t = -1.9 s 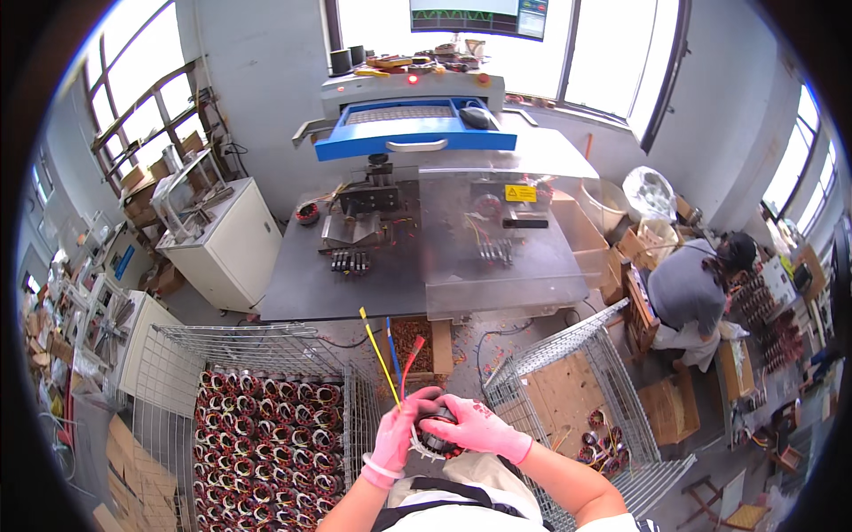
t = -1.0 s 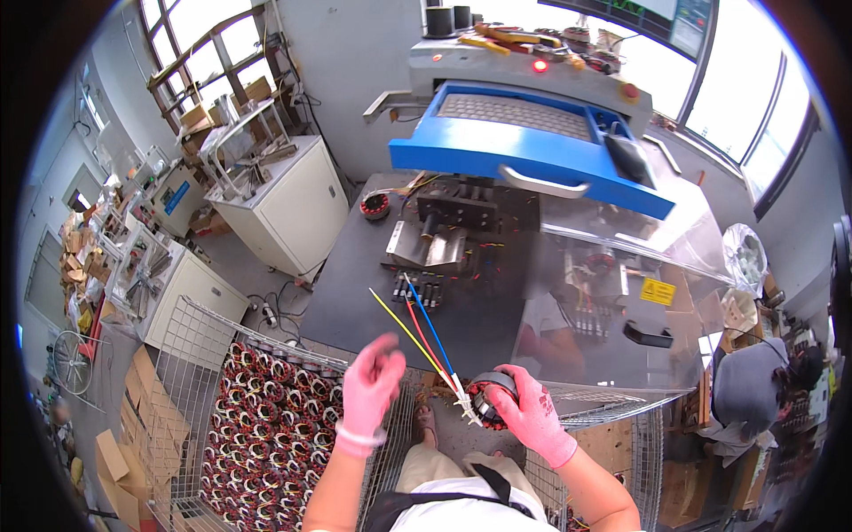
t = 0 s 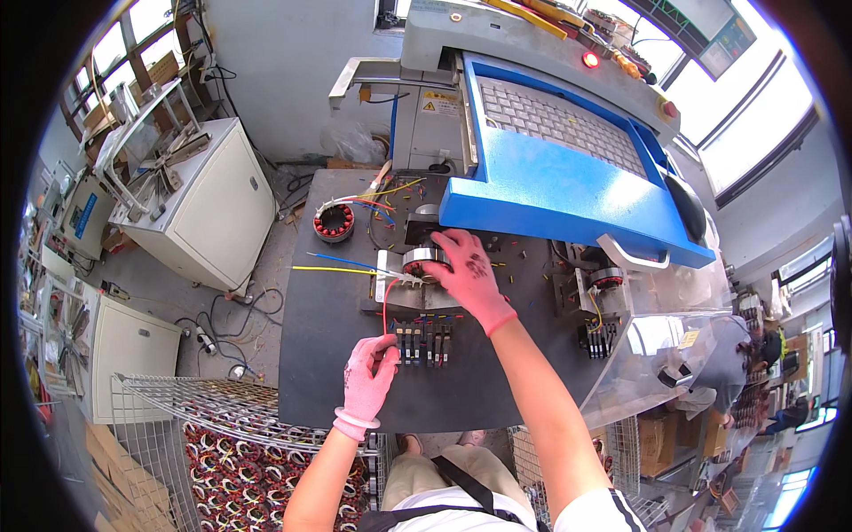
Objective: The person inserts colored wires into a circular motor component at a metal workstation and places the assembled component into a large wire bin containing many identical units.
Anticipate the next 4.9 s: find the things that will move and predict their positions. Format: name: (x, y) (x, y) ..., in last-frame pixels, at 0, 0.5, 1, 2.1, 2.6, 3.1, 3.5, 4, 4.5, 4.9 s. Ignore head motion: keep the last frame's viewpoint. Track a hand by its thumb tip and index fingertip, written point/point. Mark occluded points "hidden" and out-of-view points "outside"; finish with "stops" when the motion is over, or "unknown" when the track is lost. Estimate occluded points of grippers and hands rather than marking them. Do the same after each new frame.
clear sliding safety cover with yellow label: (662, 348) (662, 348) (662, 348) (662, 348) (662, 348) (662, 348) (662, 348) (662, 348) (585, 332) (506, 361)
left hand: (393, 353)/(391, 339) (423, 394)/(417, 362) (420, 387)/(417, 359) (415, 395)/(403, 362) (282, 280)/(306, 271) (416, 393)/(402, 360) (404, 392)/(398, 363) (372, 377)/(355, 357) (403, 420)/(384, 408) (527, 468)/(518, 454)
right hand: (426, 260)/(434, 243) (416, 328)/(417, 325) (413, 327)/(419, 320) (412, 322)/(418, 318) (403, 324)/(406, 322) (410, 323)/(412, 324) (404, 327)/(410, 320) (457, 362)/(456, 342) (677, 394)/(662, 390) (579, 427)/(575, 419)

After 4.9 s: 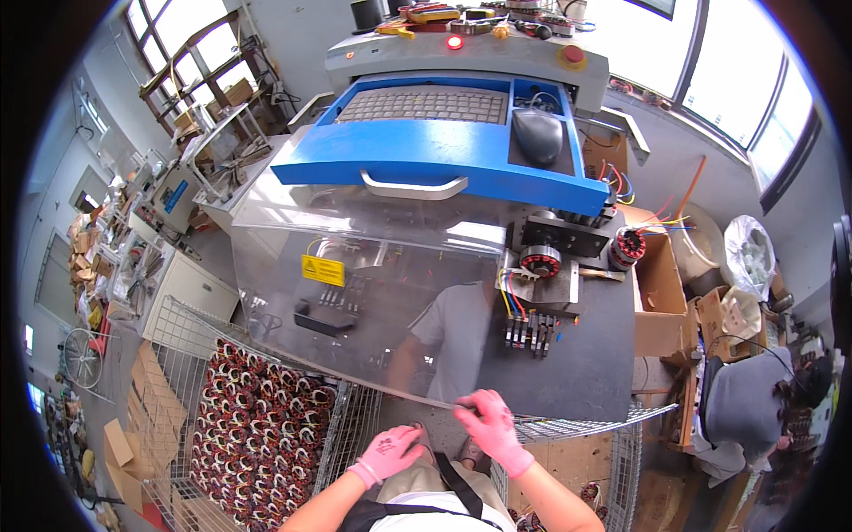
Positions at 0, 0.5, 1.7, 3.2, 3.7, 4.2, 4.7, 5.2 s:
motor stator with colored wires: (539, 261) (539, 261) (506, 418) outside outside outside outside outside
clear sliding safety cover with yellow label: (362, 299) (312, 271) (314, 280) hidden hidden hidden hidden hidden
left hand: (421, 448)/(420, 431) (491, 406)/(496, 375) (469, 389)/(517, 384) outside outside outside outside outside
right hand: (460, 412)/(462, 403) (388, 398)/(390, 387) (529, 399)/(524, 386) outside outside outside outside outside

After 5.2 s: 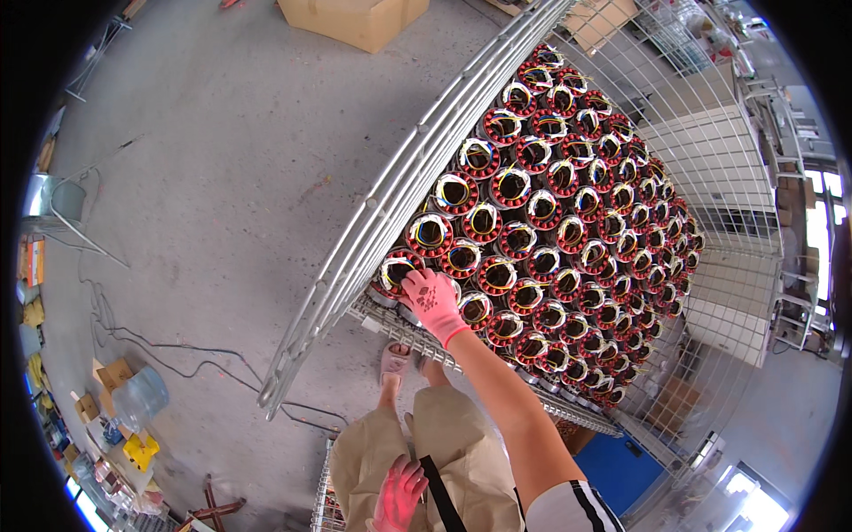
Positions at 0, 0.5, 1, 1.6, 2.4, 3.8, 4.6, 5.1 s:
motor stator with colored wires: (401, 273) (404, 268) (429, 230) (400, 273) hidden hidden hidden hidden
left hand: (387, 473)/(405, 458) (392, 483)/(406, 465) (392, 481)/(402, 460) (396, 485)/(408, 464) (469, 486)/(471, 470) outside outside outside
right hand: (402, 300)/(408, 288) (403, 296)/(407, 279) (434, 253)/(425, 240) (403, 298)/(400, 274) outside outside outside outside

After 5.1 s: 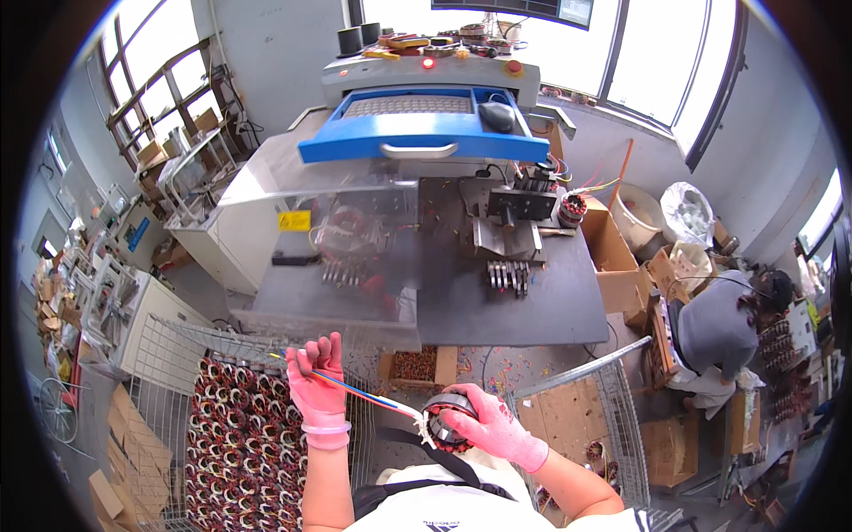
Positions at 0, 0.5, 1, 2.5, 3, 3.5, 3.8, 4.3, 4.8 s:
motor stator with colored wires: (449, 423) (422, 374) (455, 351) (502, 220) stops
left hand: (283, 352)/(306, 377) (346, 334)/(374, 348) (242, 399)/(260, 406) (494, 278)/(488, 270) (503, 326)/(499, 301) (483, 279)/(474, 266) (453, 222)/(467, 226) (499, 327)/(495, 304) unknown
right hand: (445, 414)/(448, 391) (412, 354)/(404, 361) (447, 339)/(439, 330) (497, 246)/(500, 243) (504, 263)/(504, 262) (501, 260)/(504, 260) (475, 233)/(468, 242) (501, 267)/(502, 263) (496, 270)/(499, 266)

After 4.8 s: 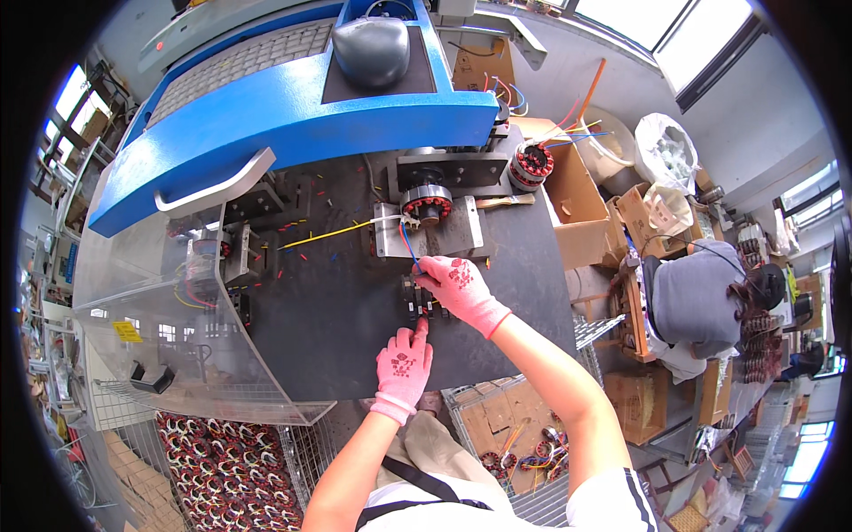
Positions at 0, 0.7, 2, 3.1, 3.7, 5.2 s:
motor stator with colored wires: (208, 249) (208, 249) (208, 249) (208, 249) (208, 249) (198, 372)
clear sliding safety cover with yellow label: (173, 336) (173, 336) (173, 336) (168, 327) (438, 289) hidden
right hand: (418, 280)/(422, 272) (409, 277)/(412, 273) (406, 288)/(413, 278) (287, 417)/(286, 402) (617, 347)/(590, 355) (199, 349)/(200, 327)

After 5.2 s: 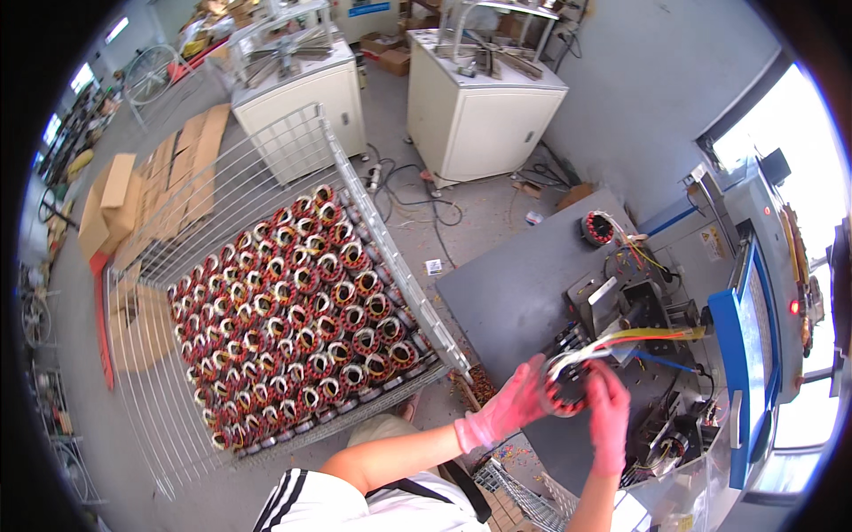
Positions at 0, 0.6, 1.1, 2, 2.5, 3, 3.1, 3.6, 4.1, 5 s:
motor stator with colored wires: (564, 387) outside outside (218, 397) (223, 392) (221, 392) (220, 390) (221, 389) hidden hidden
left hand: (524, 371)/(549, 366) (373, 510)/(430, 493) (268, 520)/(287, 511) (300, 521)/(307, 514) (289, 508)/(295, 500) (292, 507)/(296, 497) (291, 506)/(296, 496) (280, 506)/(285, 495) (284, 503)/(286, 490) (506, 531)/(522, 517)
right hand: (585, 377)/(591, 359) (455, 476)/(444, 454) outside (240, 403)/(236, 398) (239, 405)/(239, 397) (231, 402)/(235, 395) (230, 399)/(234, 392) (228, 396)/(234, 389) (325, 432)/(330, 426) outside

